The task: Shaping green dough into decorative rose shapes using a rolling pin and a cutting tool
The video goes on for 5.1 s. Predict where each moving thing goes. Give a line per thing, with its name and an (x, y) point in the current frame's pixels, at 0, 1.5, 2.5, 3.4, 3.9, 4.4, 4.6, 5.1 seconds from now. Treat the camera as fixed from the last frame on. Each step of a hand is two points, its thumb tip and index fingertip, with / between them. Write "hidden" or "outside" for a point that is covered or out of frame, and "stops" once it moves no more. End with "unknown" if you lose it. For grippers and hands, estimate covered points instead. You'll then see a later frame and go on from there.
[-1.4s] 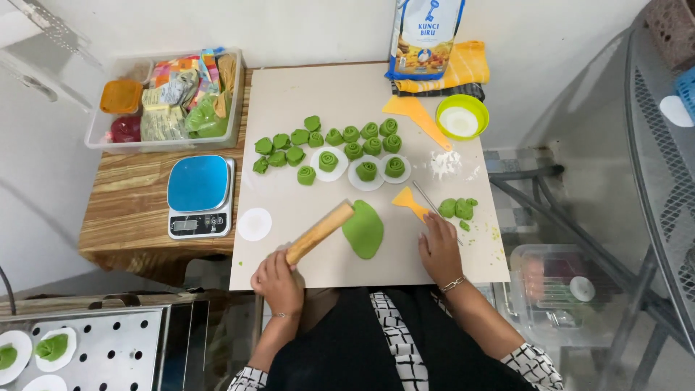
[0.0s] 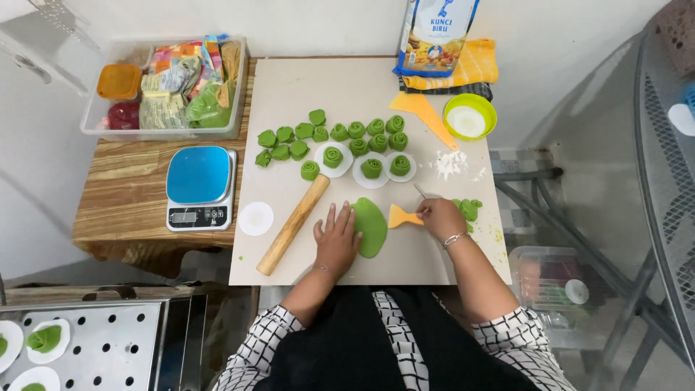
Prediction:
small orange plastic scraper: (410, 217) (373, 215) (431, 212) stops
left hand: (360, 232)/(353, 211) (359, 222)/(356, 219) (359, 225)/(359, 221) (362, 242)/(364, 236) (354, 221)/(351, 218) (340, 227)/(339, 214) (358, 242)/(347, 220) (305, 227)/(281, 208)
right hand: (420, 218)/(418, 215) (385, 214)/(388, 214) (359, 229)/(354, 199) (381, 226)/(378, 217) (388, 223)/(387, 220) (395, 223)/(397, 215) (374, 245)/(384, 218) (412, 223)/(408, 211)

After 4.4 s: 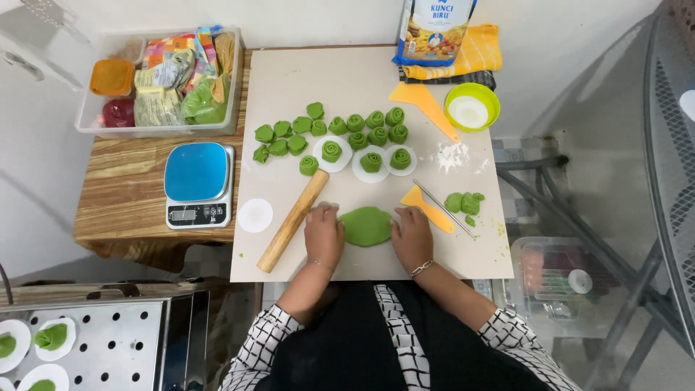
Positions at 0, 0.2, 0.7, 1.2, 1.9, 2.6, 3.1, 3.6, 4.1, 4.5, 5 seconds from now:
wooden rolling pin: (293, 220) (293, 220) (292, 219) (320, 222) (365, 235) (366, 230) (367, 218) (366, 231) (367, 220) (366, 219) (365, 228)
left hand: (339, 222)/(337, 209) (357, 237)/(346, 216) (303, 222)/(279, 203) (319, 236)/(314, 217) (345, 234)/(331, 212) (345, 224)/(331, 206) (345, 198)/(327, 184) (341, 230)/(328, 208) (343, 205)/(324, 187) (342, 203)/(323, 186) (344, 226)/(329, 203)
right hand: (394, 218)/(396, 210) (373, 240)/(383, 213) (411, 218)/(407, 206) (416, 216)/(413, 204) (389, 224)/(393, 201) (391, 214)/(397, 192) (392, 190)/(400, 166) (396, 226)/(398, 201) (391, 200)/(399, 176) (392, 198)/(398, 176) (390, 217)/(395, 193)

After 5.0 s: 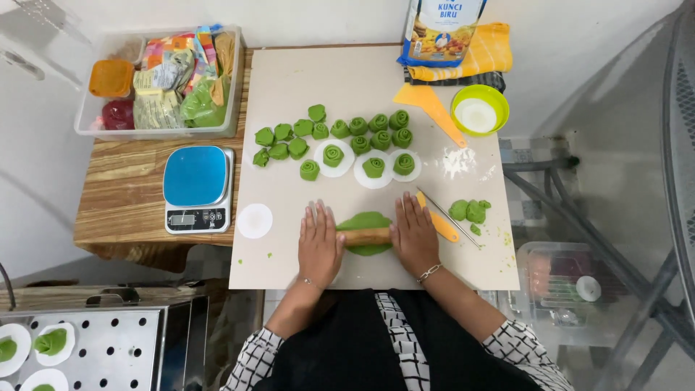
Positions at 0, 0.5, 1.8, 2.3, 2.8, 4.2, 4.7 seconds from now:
wooden rolling pin: (366, 237) (365, 224) (366, 251) (366, 252) (365, 238) (366, 239) (364, 247)
left hand: (344, 235)/(328, 211) (343, 208)/(326, 189) (346, 270)/(334, 238) (346, 274)/(334, 242) (346, 250)/(331, 220) (352, 248)/(332, 225) (347, 257)/(330, 232)
right hand: (391, 226)/(397, 201) (386, 201)/(397, 177) (397, 275)/(396, 241) (397, 272)/(394, 239) (390, 242)/(393, 212) (387, 247)/(393, 216) (389, 261)/(392, 231)

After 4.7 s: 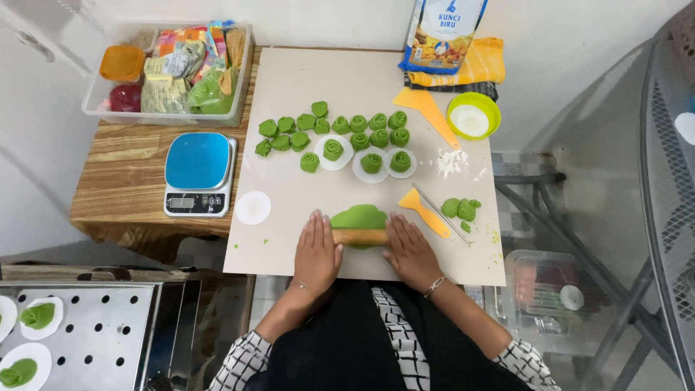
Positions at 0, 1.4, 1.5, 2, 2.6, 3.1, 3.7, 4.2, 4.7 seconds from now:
wooden rolling pin: (359, 237) (360, 223) (362, 231) (359, 218) (362, 227) (362, 231) (362, 220) (361, 235) (362, 242)
left hand: (342, 245)/(327, 220) (342, 205)/(324, 186) (343, 223)/(327, 200) (341, 196)/(324, 176) (343, 219)/(329, 198) (343, 227)/(330, 204) (342, 209)/(330, 188) (343, 243)/(333, 210) (342, 264)/(334, 230)
right hand: (383, 252)/(387, 223) (380, 218)/(386, 193) (380, 237)/(385, 210) (380, 204)/(387, 183) (381, 230)/(385, 207) (381, 237)/(386, 213) (386, 220)/(387, 194) (385, 253)/(388, 224) (385, 272)/(388, 239)

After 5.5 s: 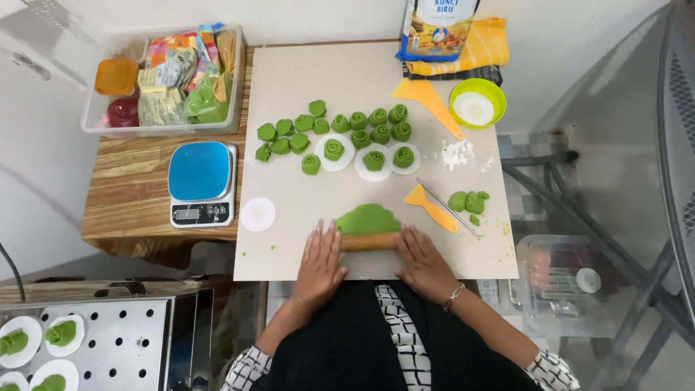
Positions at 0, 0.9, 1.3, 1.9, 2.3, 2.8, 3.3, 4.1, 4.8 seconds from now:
wooden rolling pin: (368, 241) (368, 240) (368, 218) (368, 214) (367, 231) (368, 212) (368, 228) (368, 228) (366, 233)
left hand: (350, 267)/(340, 232) (347, 263)/(340, 232) (346, 216)/(336, 196) (347, 210)/(336, 187) (352, 251)/(338, 217) (350, 207)/(336, 185) (349, 241)/(340, 211) (349, 243)/(339, 213) (348, 256)/(336, 224)
right hand: (393, 271)/(396, 236) (392, 269)/(395, 236) (387, 218)/(394, 193) (391, 208)/(395, 186) (390, 251)/(394, 220) (385, 202)/(393, 178) (389, 242)/(393, 213) (391, 242)/(396, 212) (392, 255)/(399, 223)

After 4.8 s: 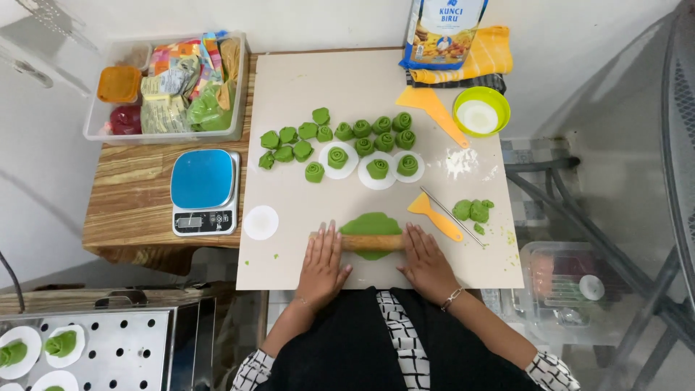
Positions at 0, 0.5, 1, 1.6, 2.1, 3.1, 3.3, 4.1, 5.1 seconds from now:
wooden rolling pin: (370, 242) (372, 233) (368, 218) (371, 231) (369, 232) (369, 231) (366, 215) (367, 222) (371, 235)
left hand: (353, 265)/(340, 233) (352, 249)/(339, 218) (349, 220)/(336, 194) (352, 250)/(339, 217) (350, 258)/(337, 224) (350, 257)/(336, 227) (347, 221)/(331, 196) (347, 204)/(340, 182) (353, 236)/(340, 210)
right hand: (397, 264)/(404, 232) (396, 241)/(403, 214) (393, 205)/(403, 181) (395, 233)/(404, 207) (397, 234)/(404, 208) (394, 233)/(402, 208) (390, 199)/(399, 175) (388, 203)/(396, 179) (395, 241)/(396, 215)

